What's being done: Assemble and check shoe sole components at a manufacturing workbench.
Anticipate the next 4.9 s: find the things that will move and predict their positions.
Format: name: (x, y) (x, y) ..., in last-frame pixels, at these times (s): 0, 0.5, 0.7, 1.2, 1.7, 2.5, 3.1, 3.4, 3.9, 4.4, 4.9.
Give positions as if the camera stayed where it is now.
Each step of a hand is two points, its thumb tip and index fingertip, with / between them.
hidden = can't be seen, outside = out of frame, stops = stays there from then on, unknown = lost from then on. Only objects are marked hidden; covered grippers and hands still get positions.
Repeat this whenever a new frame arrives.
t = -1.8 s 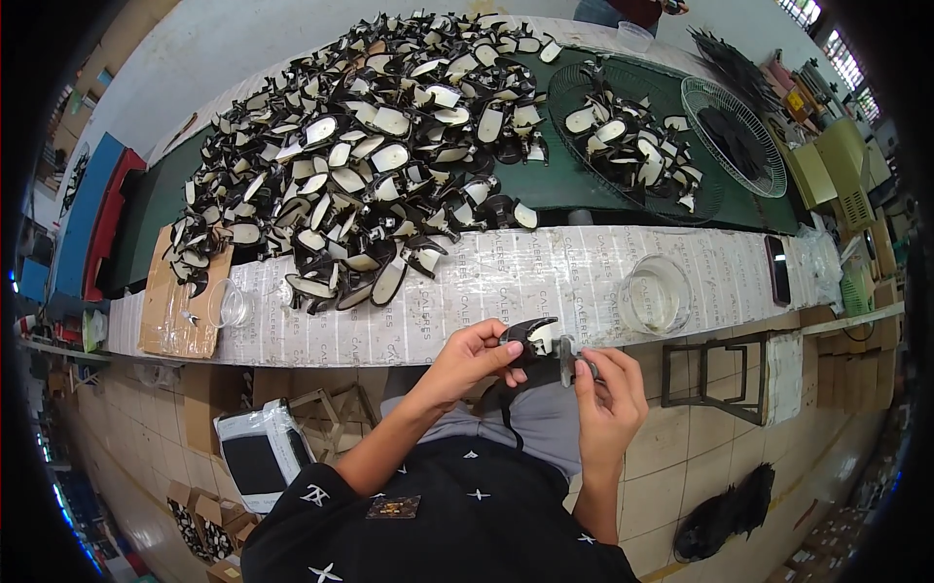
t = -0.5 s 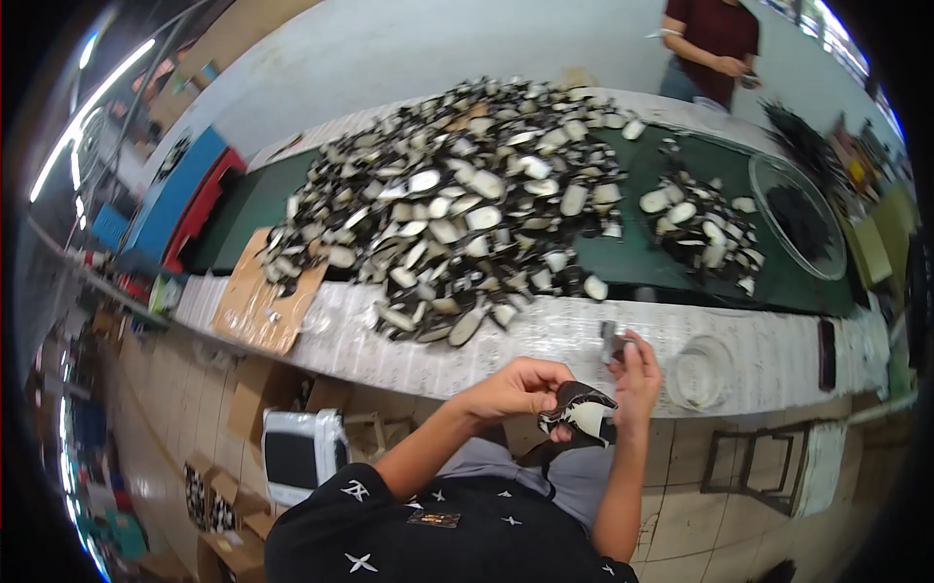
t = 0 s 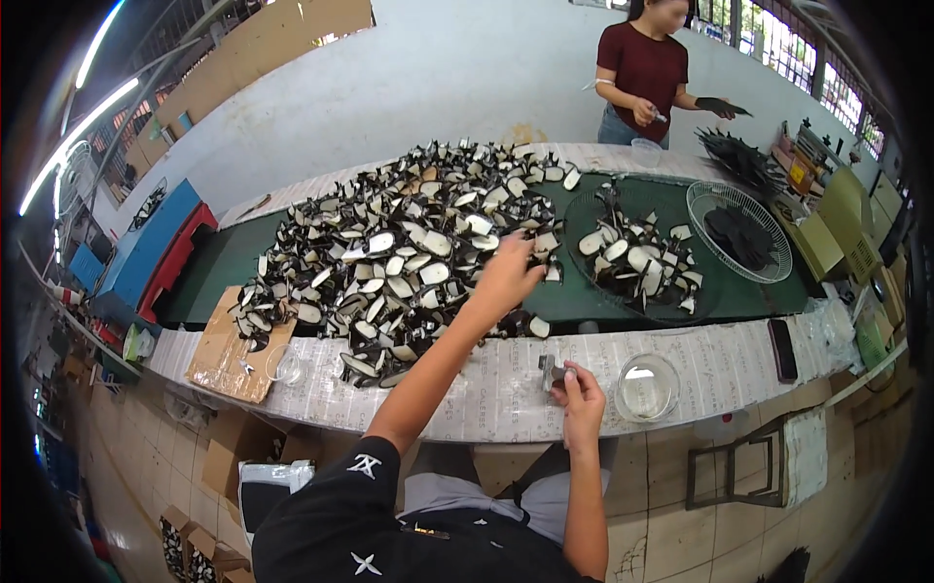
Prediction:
grey metal hand tool: (553, 373) (550, 372) (551, 370) (570, 364) (558, 410) (541, 434) (552, 434) (548, 432) (570, 428) (548, 435) (567, 428)
black and white shoe heel: hidden hidden (498, 276) (480, 370) (515, 388) (527, 418) (529, 422) stops
left hand: (539, 269)/(531, 237) (479, 261)/(482, 258) (485, 277)/(488, 272) (462, 377)/(472, 360) (506, 394)/(506, 373) (516, 422)/(525, 405) (517, 431)/(523, 412) stops
right hand: (570, 374)/(565, 363) (569, 374)/(564, 362) (568, 372)/(563, 361) (589, 370)/(585, 357) (576, 421)/(578, 404) (551, 449)/(557, 427) (565, 444)/(569, 425) (558, 443)/(562, 424) (584, 440)/(591, 421) (560, 443)/(563, 424) (577, 438)/(581, 419)

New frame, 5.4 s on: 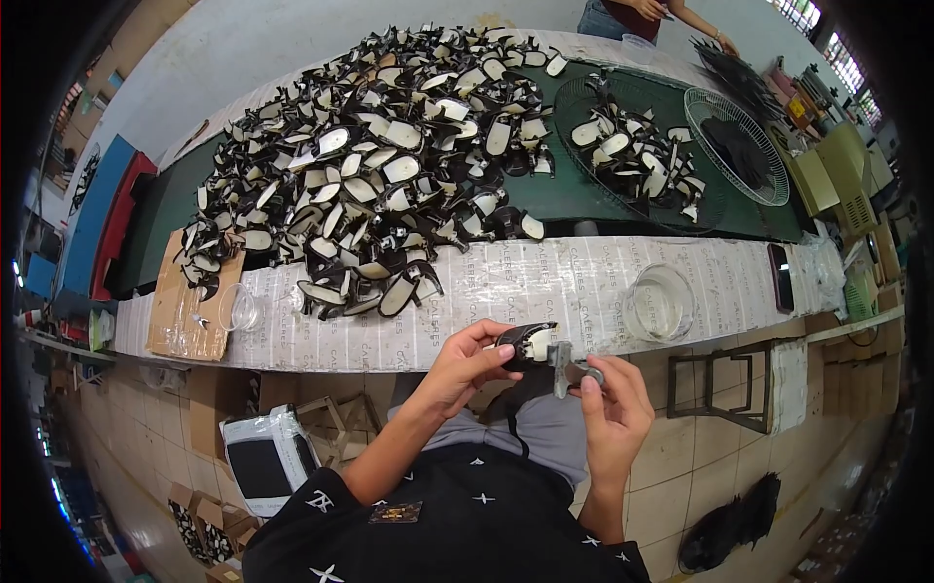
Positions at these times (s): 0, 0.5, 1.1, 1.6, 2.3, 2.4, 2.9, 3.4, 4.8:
grey metal hand tool: (568, 369) (563, 365) (563, 367) (577, 321) (551, 283) (553, 283) (550, 284) (542, 282) (545, 372)
black and white shoe heel: (527, 344) (525, 344) (525, 344) (512, 383) hidden hidden hidden hidden hidden
left hand: (508, 347)/(516, 335) (508, 346)/(515, 335) (506, 343)/(514, 333) (490, 397)/(525, 352) (623, 138)/(618, 85) (580, 128)/(563, 81) (494, 160)/(491, 117) (469, 102)/(473, 88) (512, 358)/(518, 353)
right hand: (587, 379)/(594, 356) (575, 379)/(581, 355) (571, 381)/(580, 359) (598, 326)/(597, 308) (573, 287)/(570, 273) (571, 289)/(570, 275) (567, 290)/(566, 276) (560, 287)/(558, 273) (554, 394)/(558, 375)

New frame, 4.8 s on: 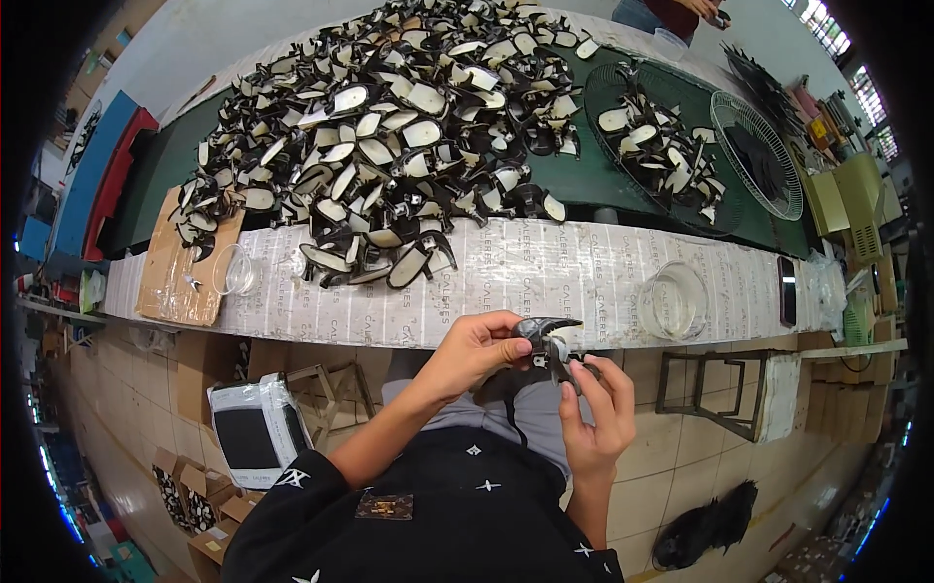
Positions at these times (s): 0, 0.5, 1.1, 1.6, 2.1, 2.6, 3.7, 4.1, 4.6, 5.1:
grey metal hand tool: (563, 361) (574, 375) (567, 358) (597, 349) (573, 357) (583, 348) (566, 359) (594, 354) (591, 354) (578, 292)
black and white shoe heel: (543, 340) (539, 338) (541, 341) (545, 342) (546, 343) (550, 345) (541, 336) (542, 335) (544, 335) (513, 374)
left hand: (529, 343)/(534, 339) (521, 343)/(528, 337) (531, 351)/(536, 341) (528, 343)/(536, 342) (534, 348)/(537, 341) (535, 350)/(537, 341) (525, 334)/(533, 339) (524, 330)/(533, 337) (524, 328)/(534, 337) (508, 369)/(524, 368)
right hand: (570, 385)/(577, 366) (593, 381)/(595, 356) (578, 373)/(586, 352) (606, 368)/(617, 348) (585, 371)/(594, 350) (588, 364)/(598, 343) (581, 372)/(589, 348) (606, 370)/(614, 348) (602, 368)/(611, 348) (602, 298)/(600, 282)

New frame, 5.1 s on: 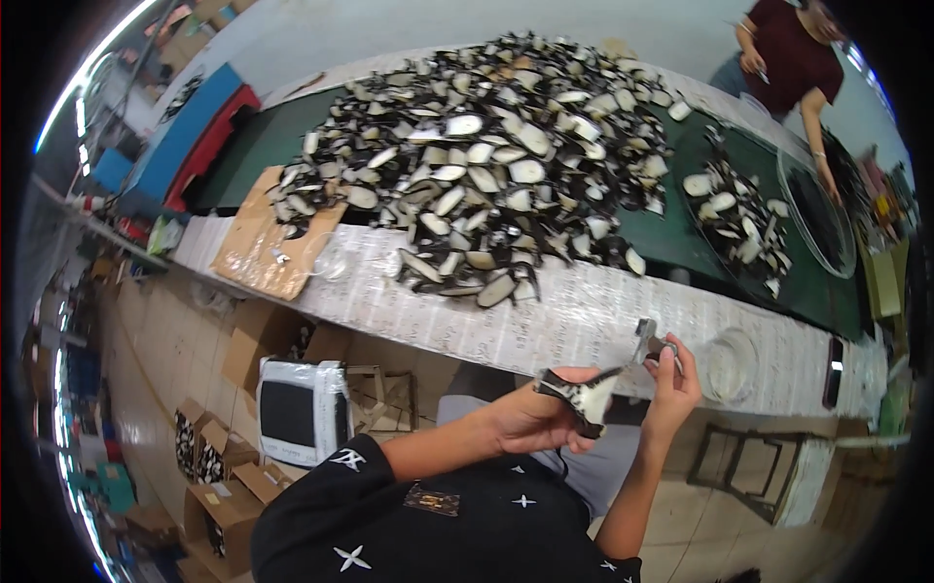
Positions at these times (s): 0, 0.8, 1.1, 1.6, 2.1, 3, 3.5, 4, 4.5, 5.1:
grey metal hand tool: (648, 343) (642, 324) (635, 322) (638, 326) (640, 318) (615, 386) (599, 398) (619, 398) (615, 390) (640, 395)
black and white shoe heel: hidden hidden hidden hidden (569, 247) (576, 359) (585, 370) (591, 375) (593, 374) (599, 374)
left hand: (580, 392)/(592, 396) (734, 141)/(726, 91) (566, 159)/(566, 119) (577, 139)/(568, 135) (548, 232)/(567, 235) (569, 356)/(587, 337) (580, 370)/(598, 351) (582, 371)/(602, 357) (587, 377)/(604, 357) (580, 361)/(603, 355)
right hand: (668, 352)/(669, 337) (658, 333)/(659, 320) (652, 330)/(652, 318) (654, 333)/(656, 320) (652, 327)/(653, 313) (625, 402)/(632, 383) (612, 412)/(620, 394) (642, 408)/(646, 390) (625, 403)/(634, 385) (653, 407)/(665, 390)

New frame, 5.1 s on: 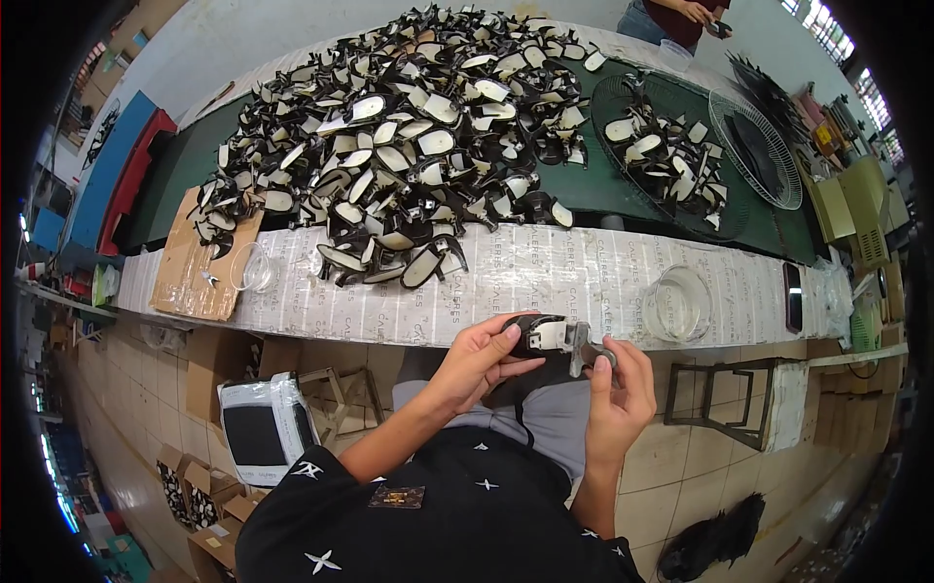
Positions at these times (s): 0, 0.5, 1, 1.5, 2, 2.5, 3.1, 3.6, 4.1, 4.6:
grey metal hand tool: (584, 350) (552, 351) (584, 348) (582, 344) (567, 351) (584, 343) (575, 264) (565, 266) (568, 269) (581, 265)
black and white shoe heel: hidden hidden hidden hidden hidden hidden hidden hidden (514, 195) (516, 257)
left hand: (514, 325)/(538, 316) (509, 322)/(532, 313) (508, 319)/(532, 314) (509, 319)/(532, 312) (519, 331)/(538, 314) (520, 337)/(537, 319) (533, 334)/(552, 307) (597, 135)/(599, 98) (503, 185)/(513, 183) (513, 261)/(499, 251)
right hand: (600, 359)/(609, 340) (567, 361)/(572, 340) (598, 360)/(606, 340) (592, 358)/(601, 338) (581, 358)/(587, 337) (596, 354)/(604, 335) (598, 266)/(589, 255) (588, 268)/(581, 256) (590, 269)/(583, 258) (602, 271)/(594, 259)

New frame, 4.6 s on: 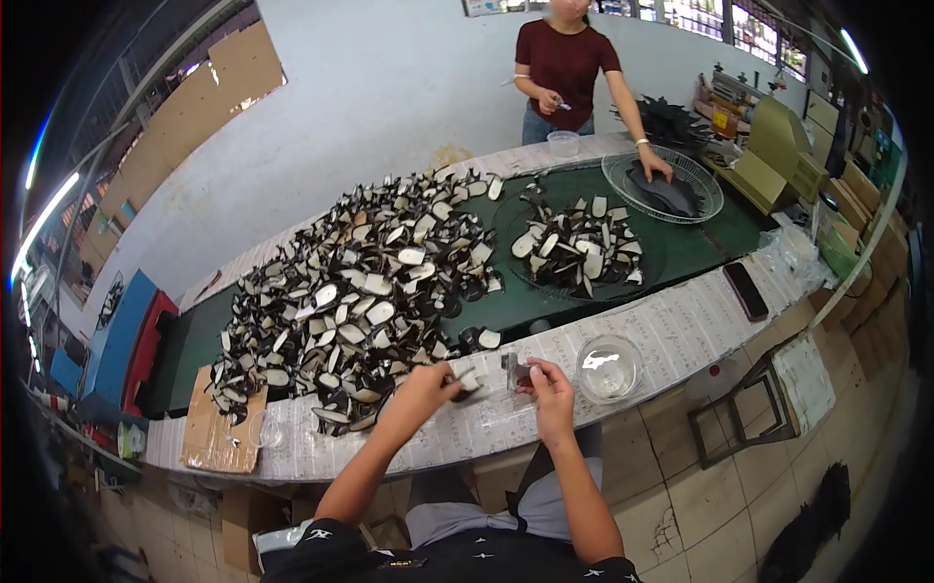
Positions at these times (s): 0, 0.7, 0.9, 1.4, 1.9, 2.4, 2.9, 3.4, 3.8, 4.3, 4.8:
grey metal hand tool: (515, 372) (534, 392) (514, 417) (496, 439) (501, 450) (499, 441) (501, 438) (523, 432) (512, 437) (513, 433) (497, 443)
black and white shoe heel: (463, 383) (477, 412) (482, 423) (482, 432) stops
left hand: (461, 387)/(449, 383) (470, 425)/(463, 401) (475, 436)/(476, 417) (473, 441)/(478, 426) (472, 445)/(479, 429) (474, 448)/(480, 433) (477, 449)/(481, 438) (471, 444)/(481, 436) (470, 443)/(481, 438) (474, 445)/(481, 438) (468, 439)/(478, 436)
right hand: (533, 370)/(526, 362) (556, 394)/(549, 381) (534, 422)/(532, 406) (510, 455)/(502, 441) (518, 452)/(516, 436) (516, 449)/(511, 433) (515, 447)/(509, 430) (539, 435)/(538, 419) (527, 441)/(528, 422) (522, 441)/(523, 421) (513, 446)/(513, 429)

